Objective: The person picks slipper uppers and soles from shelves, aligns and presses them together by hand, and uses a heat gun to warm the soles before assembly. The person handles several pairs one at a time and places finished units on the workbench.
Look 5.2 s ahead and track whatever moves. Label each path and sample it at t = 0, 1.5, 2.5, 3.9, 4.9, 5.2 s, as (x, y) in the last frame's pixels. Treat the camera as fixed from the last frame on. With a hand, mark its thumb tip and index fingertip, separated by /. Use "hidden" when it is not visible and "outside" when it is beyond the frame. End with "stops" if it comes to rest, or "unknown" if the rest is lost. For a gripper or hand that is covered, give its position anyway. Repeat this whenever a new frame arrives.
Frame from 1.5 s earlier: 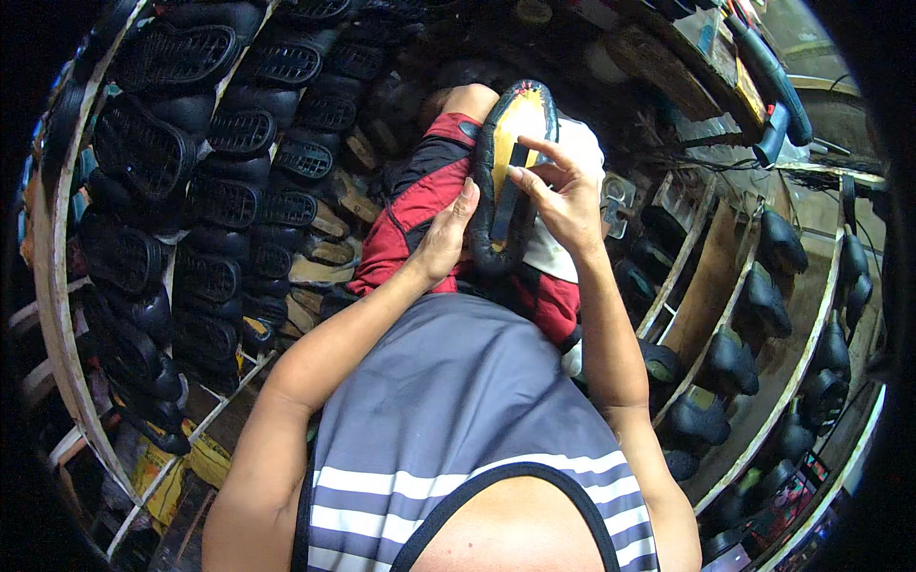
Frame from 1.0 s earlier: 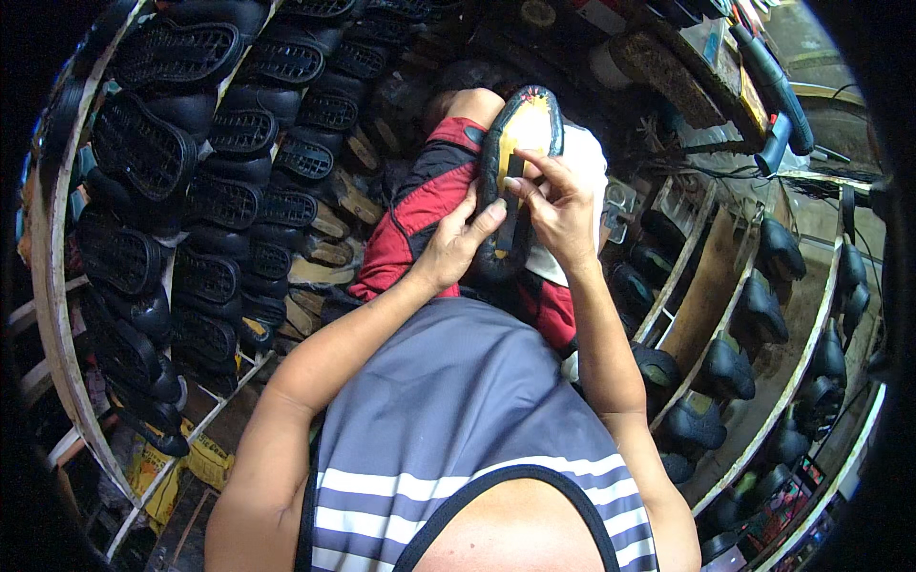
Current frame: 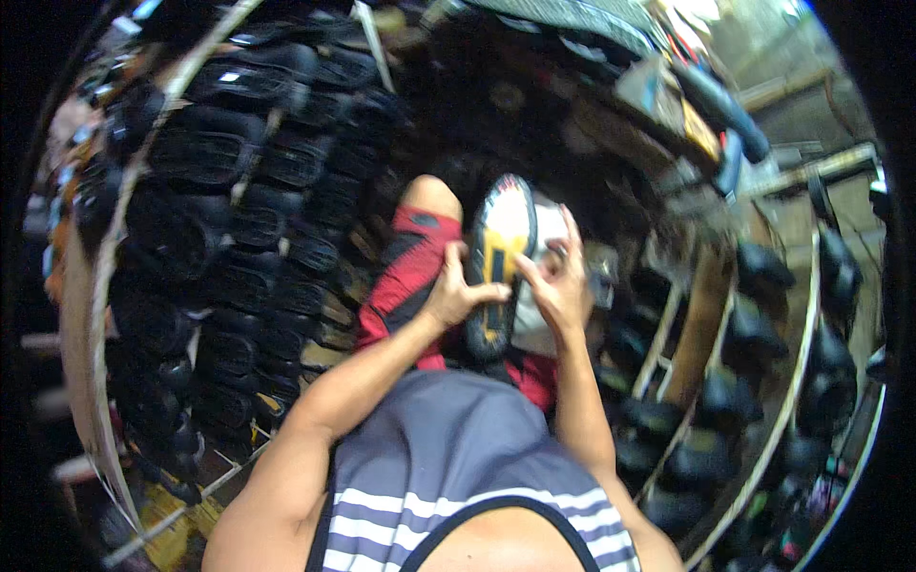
heat gun: (720, 112) (720, 112) (724, 116) outside outside outside
right hand: (520, 267)/(570, 216) (573, 249)/(573, 236) (718, 150)/(728, 159) outside outside outside

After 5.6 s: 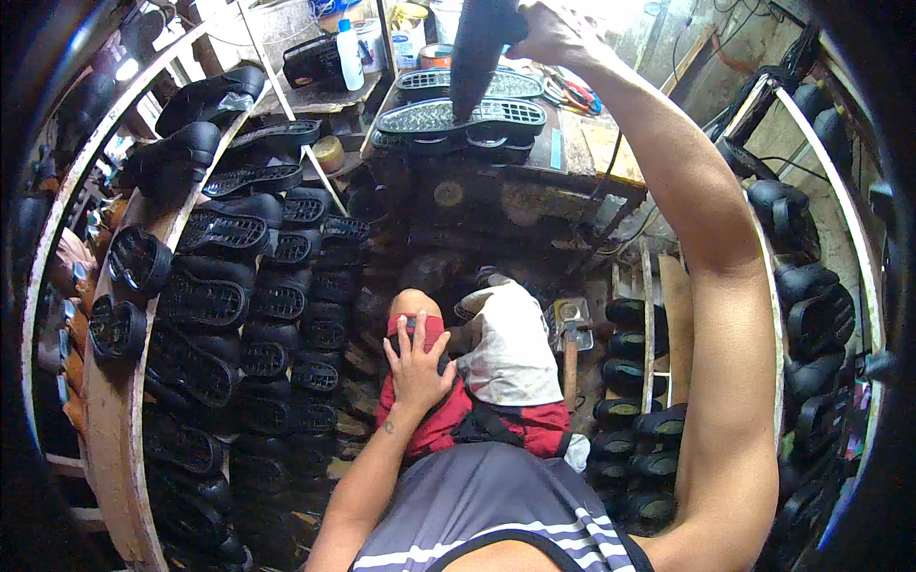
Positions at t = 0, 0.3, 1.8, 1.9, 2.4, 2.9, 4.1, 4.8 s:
heat gun: (481, 46) (524, 42) (550, 44) (554, 46) (489, 31) (447, 24) (406, 46) (508, 37)
left hand: (452, 366)/(446, 336) (452, 366)/(447, 335) (452, 365)/(446, 336) (452, 365)/(446, 337) (428, 360)/(416, 330) (446, 363)/(429, 327) (453, 387)/(432, 346) (451, 382)/(430, 341)
right hand: (514, 51)/(518, 32) (551, 55)/(568, 25) (576, 56)/(597, 20) (580, 56)/(601, 21) (509, 47)/(515, 24) (492, 32)/(496, 16) (423, 46)/(424, 24) (537, 42)/(549, 5)

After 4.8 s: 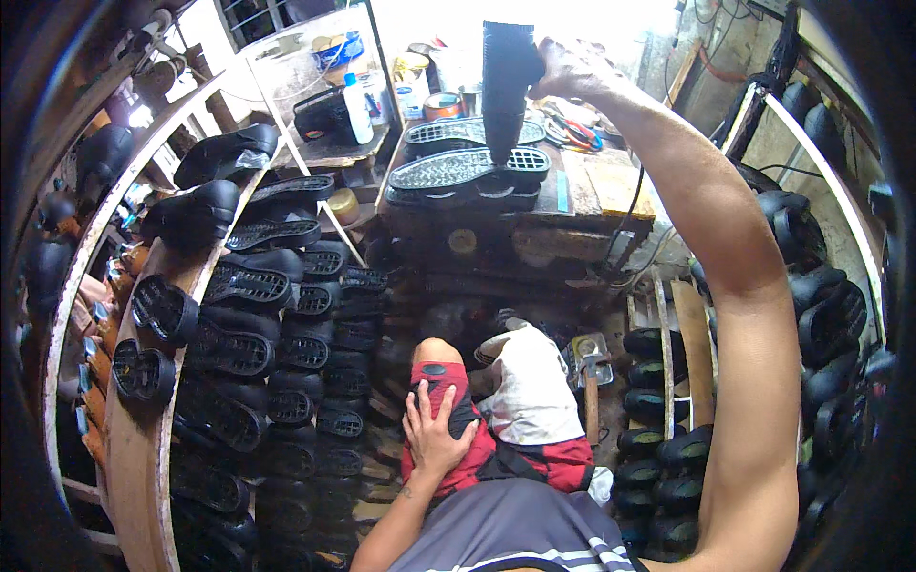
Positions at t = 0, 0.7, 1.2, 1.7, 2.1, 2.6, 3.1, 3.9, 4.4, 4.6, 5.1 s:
heat gun: (507, 86) (546, 89) (428, 98) (429, 96) (505, 83) (548, 85) (444, 71) (425, 71) (471, 68) (490, 68) (530, 75)
right hand: (535, 89)/(542, 49) (562, 101)/(576, 55) (447, 102)/(440, 70) (452, 107)/(456, 70) (529, 97)/(539, 55) (566, 101)/(582, 49) (451, 97)/(463, 60) (449, 98)/(463, 58) (488, 90)/(505, 53) (503, 88)/(521, 52) (545, 92)/(564, 61)

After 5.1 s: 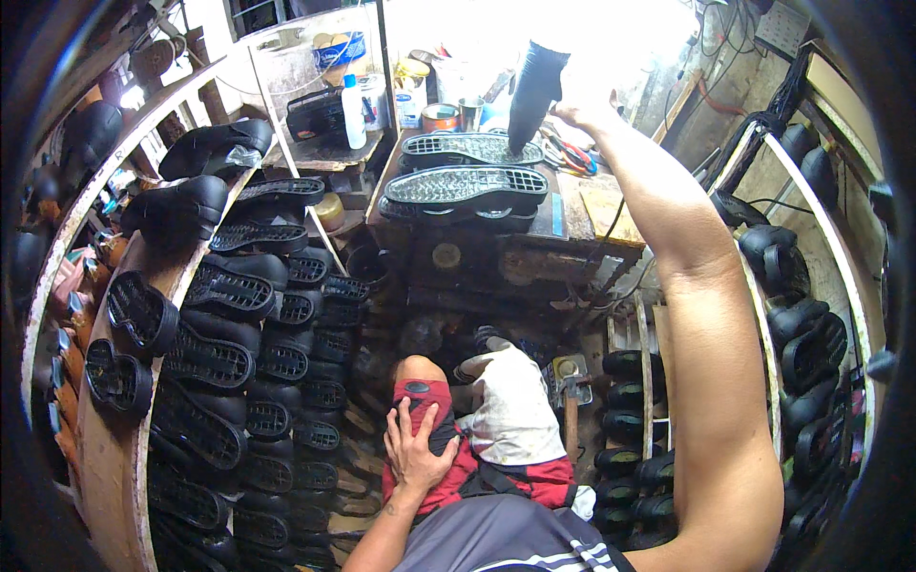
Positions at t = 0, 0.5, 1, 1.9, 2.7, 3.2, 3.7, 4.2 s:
heat gun: (535, 94) (552, 99) (463, 83) hidden hidden (519, 89) (437, 86) (434, 82)
right hand: (548, 113)/(570, 84) (565, 119)/(587, 91) (480, 102)/(508, 66) unknown

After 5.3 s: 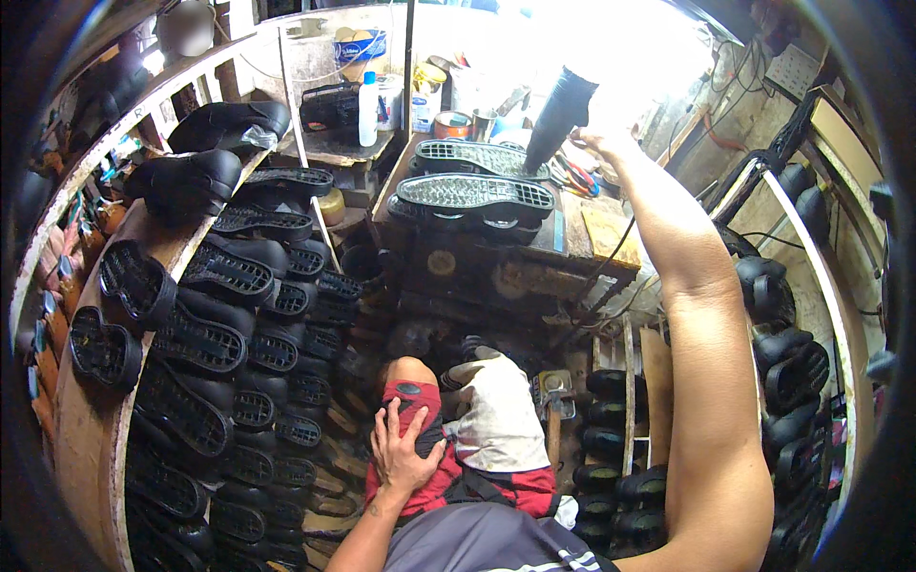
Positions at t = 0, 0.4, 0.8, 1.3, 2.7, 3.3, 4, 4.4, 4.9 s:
heat gun: (560, 116) (568, 120) (507, 98) (457, 89) (521, 100) (566, 116) (520, 102) (460, 88) (558, 113)
right hand: (567, 134)/(598, 108) (577, 135)/(607, 110) (520, 117)/(549, 92) (477, 105)/(507, 77) (534, 115)/(562, 88) (577, 128)/(601, 105) (536, 120)/(562, 84) (485, 107)/(514, 65) (568, 131)/(599, 92)

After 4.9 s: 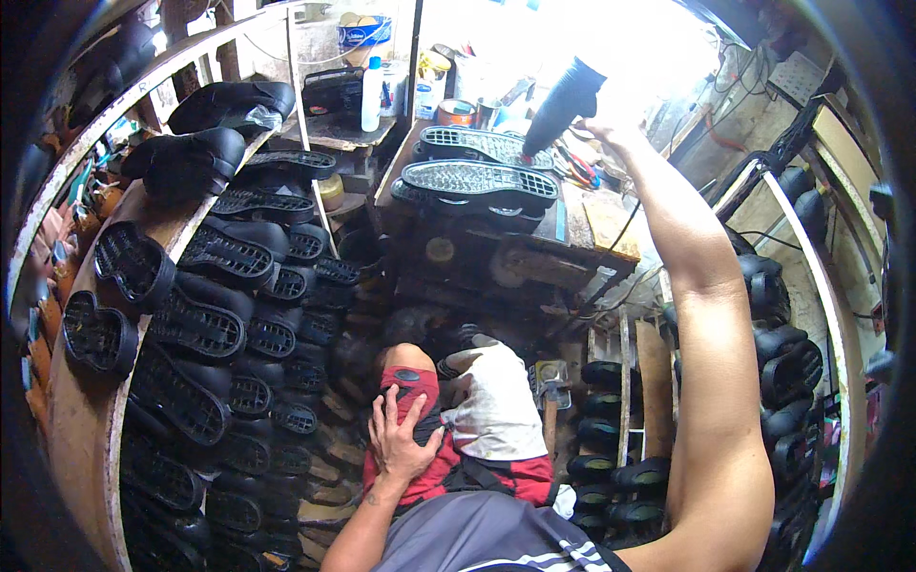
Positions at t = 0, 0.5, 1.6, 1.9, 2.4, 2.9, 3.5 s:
heat gun: (564, 104) (502, 97) (456, 96) (460, 96) (477, 95) (562, 113) (593, 127)
right hand: (573, 123)/(605, 86) (523, 123)/(543, 78) (482, 118)/(488, 73) (485, 116)/(491, 72) (499, 124)/(506, 75) (585, 133)/(602, 85) (612, 149)/(637, 112)

